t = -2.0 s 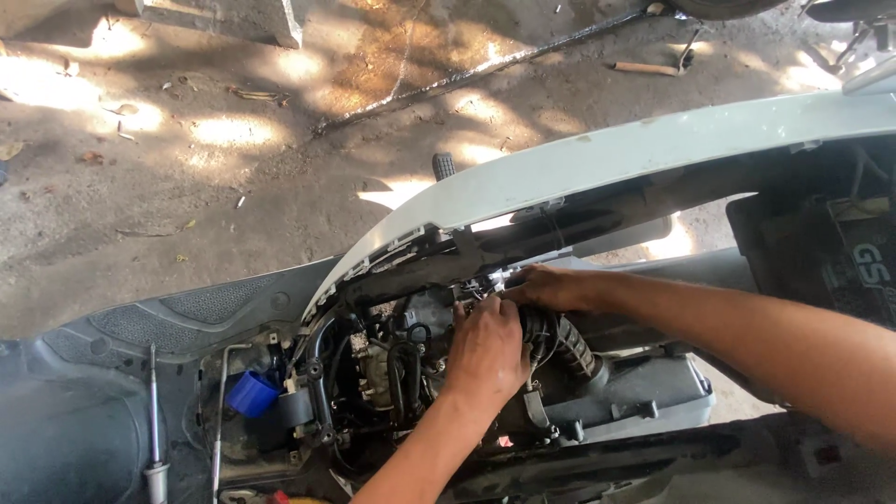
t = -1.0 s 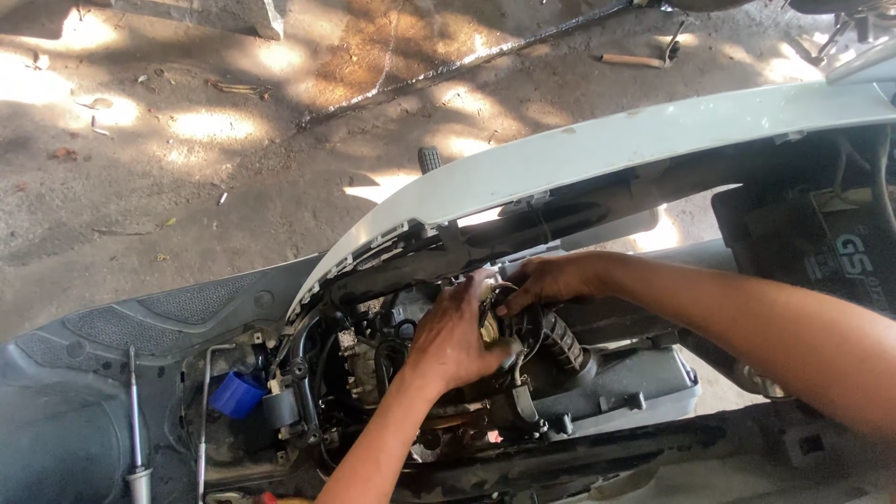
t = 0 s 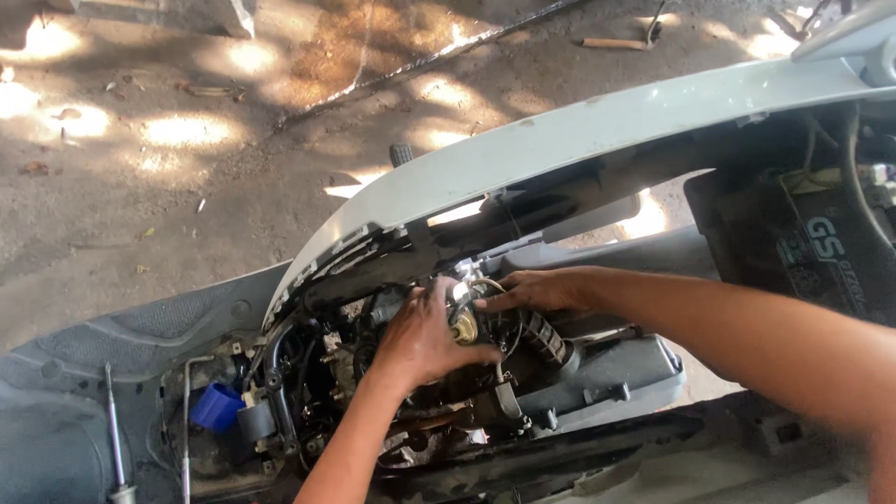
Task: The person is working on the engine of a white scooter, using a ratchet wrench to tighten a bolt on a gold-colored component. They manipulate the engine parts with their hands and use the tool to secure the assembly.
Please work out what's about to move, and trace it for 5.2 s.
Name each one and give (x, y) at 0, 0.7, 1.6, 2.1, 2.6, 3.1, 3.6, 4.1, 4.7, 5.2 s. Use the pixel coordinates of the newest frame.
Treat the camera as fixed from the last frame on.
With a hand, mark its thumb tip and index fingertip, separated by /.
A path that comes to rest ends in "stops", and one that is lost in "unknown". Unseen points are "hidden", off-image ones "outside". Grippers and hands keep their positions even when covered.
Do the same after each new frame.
carburetor with gold cap: (466, 322) (462, 332) (447, 329) (450, 326) (444, 330) (452, 326) stops
left hand: (500, 357)/(445, 287) (480, 295)/(446, 283) (410, 379)/(403, 318) (425, 366)/(401, 309) (447, 381)/(401, 315) (463, 374)/(432, 298) (462, 369)/(429, 299) (463, 373)/(428, 296) (472, 373)/(437, 296) (466, 372)/(437, 300)
right hand: (475, 309)/(486, 317) (486, 298)/(485, 308) (465, 314)/(472, 313) (458, 302)/(477, 294) (478, 311)/(484, 304) (479, 314)/(490, 313) (490, 330)/(489, 321) (478, 323)/(480, 318) (472, 306)/(471, 307) (484, 324)/(478, 314)

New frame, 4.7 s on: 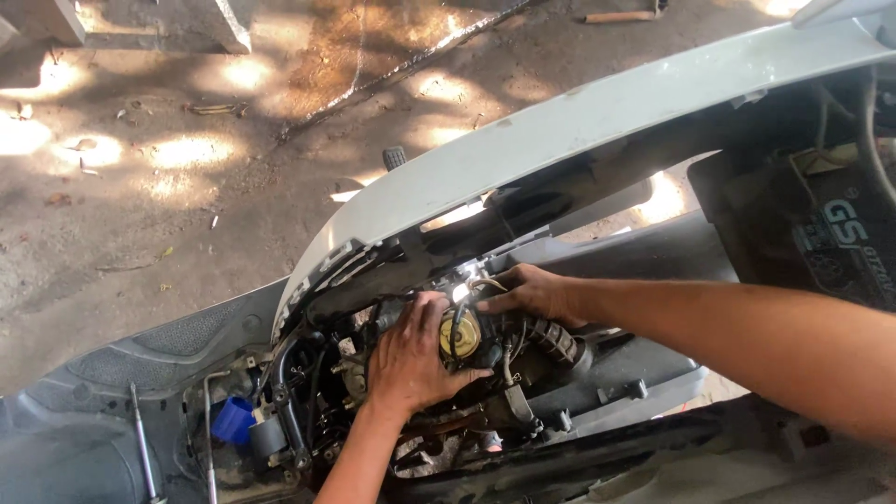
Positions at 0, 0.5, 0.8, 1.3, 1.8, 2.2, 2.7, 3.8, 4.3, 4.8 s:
carburetor with gold cap: (461, 333) (460, 336) (459, 337) (461, 340) (460, 343) (462, 339) (463, 319) (463, 361) (463, 368) hidden
left hand: (483, 379)/(443, 302) (477, 378)/(444, 306) (469, 378)/(442, 309) (466, 379)/(447, 306) (467, 386)/(446, 308) (470, 385)/(444, 308) (478, 328)/(443, 294) (470, 328)/(446, 313) (464, 332)/(439, 322) (467, 323)/(457, 311)
right hand: (478, 311)/(480, 310) (493, 328)/(488, 316) (489, 336)/(492, 319) (481, 330)/(487, 321) (477, 327)/(490, 328) (488, 342)/(482, 311) (494, 320)/(480, 292) (493, 361)/(484, 331) (493, 329)/(489, 314) (505, 319)/(499, 315)

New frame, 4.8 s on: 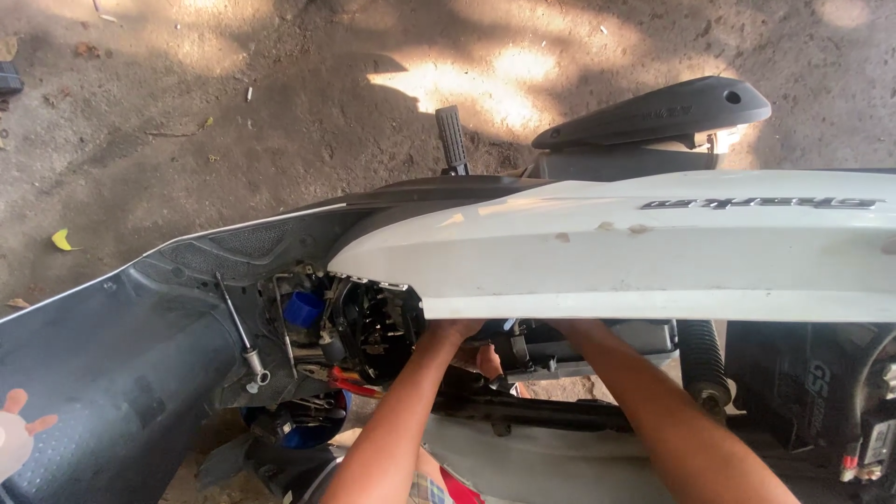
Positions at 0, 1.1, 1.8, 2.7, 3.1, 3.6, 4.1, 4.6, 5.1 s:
left hand: (501, 281)/(493, 262) (494, 294)/(491, 277) (461, 306)/(459, 285) (482, 287)/(475, 271) (482, 282)/(478, 265) (477, 275)/(476, 263) (513, 326)/(486, 265) (503, 309)/(486, 269) (502, 310)/(492, 275)
right hand: (533, 266)/(528, 252) (529, 273)/(516, 261) (548, 284)/(551, 270) (535, 270)/(542, 248) (534, 280)/(541, 254) (517, 289)/(526, 251) (522, 278)/(521, 268) (522, 273)/(524, 259) (526, 270)/(532, 250)

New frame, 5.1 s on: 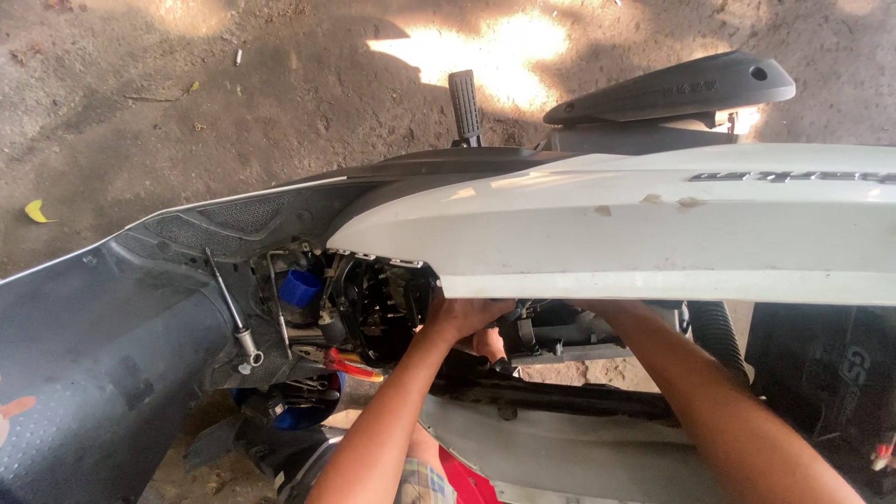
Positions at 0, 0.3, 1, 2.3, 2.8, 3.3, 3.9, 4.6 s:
left hand: (515, 299)/(504, 262) (515, 293)/(505, 264) (514, 281)/(506, 261) (516, 306)/(489, 250) (516, 313)/(485, 244) (516, 305)/(486, 245) (515, 295)/(484, 248) (515, 293)/(475, 244)
right hand: (539, 257)/(544, 237) (540, 255)/(546, 237) (544, 254)/(551, 239) (534, 251)/(540, 238) (529, 257)/(535, 227) (527, 255)/(534, 235) (526, 248)/(528, 226) (517, 282)/(525, 231)

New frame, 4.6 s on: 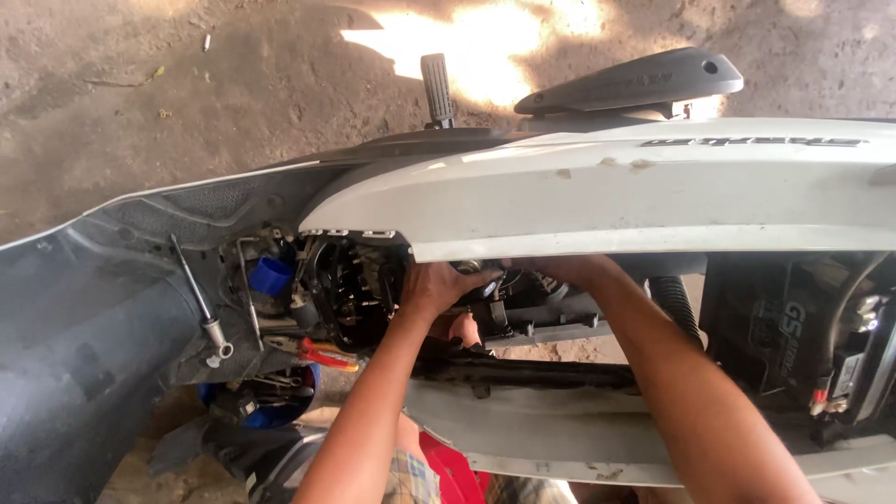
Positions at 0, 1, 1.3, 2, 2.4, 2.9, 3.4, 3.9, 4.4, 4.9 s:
right hand: (499, 264)/(507, 216) (500, 263)/(503, 228) (497, 258)/(498, 222) (496, 244)/(499, 215) (497, 251)/(492, 225) (507, 238)/(507, 220) (509, 235)/(506, 224) (505, 229)/(507, 213) (504, 232)/(504, 211) (495, 239)/(503, 208)

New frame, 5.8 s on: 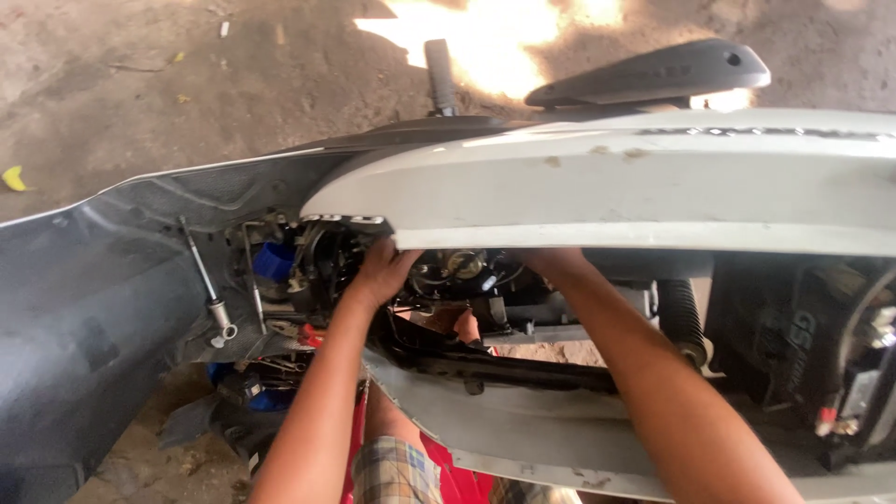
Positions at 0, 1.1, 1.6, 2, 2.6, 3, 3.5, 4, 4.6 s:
carburetor with gold cap: (465, 263) (410, 265) stops
long screwdriver with gray handle: (207, 284) (207, 284) (204, 291) (196, 328) (415, 376) (490, 357) (464, 342) (460, 341) (451, 332)
left hand: (428, 250)/(417, 242) (255, 349)/(253, 346) (231, 313)/(216, 317) (232, 334)/(217, 335) (408, 403)/(432, 389) (436, 291)/(442, 274) (435, 285)/(433, 275) (435, 285)/(433, 274) (439, 282)/(439, 271)
right hand: (495, 216)/(497, 195) (489, 235)/(496, 205) (487, 248)/(503, 213) (443, 303)/(453, 249) (505, 420)/(498, 372) (537, 392)/(535, 350) (493, 382)/(496, 341) (485, 379)/(491, 337) (454, 360)/(459, 314)

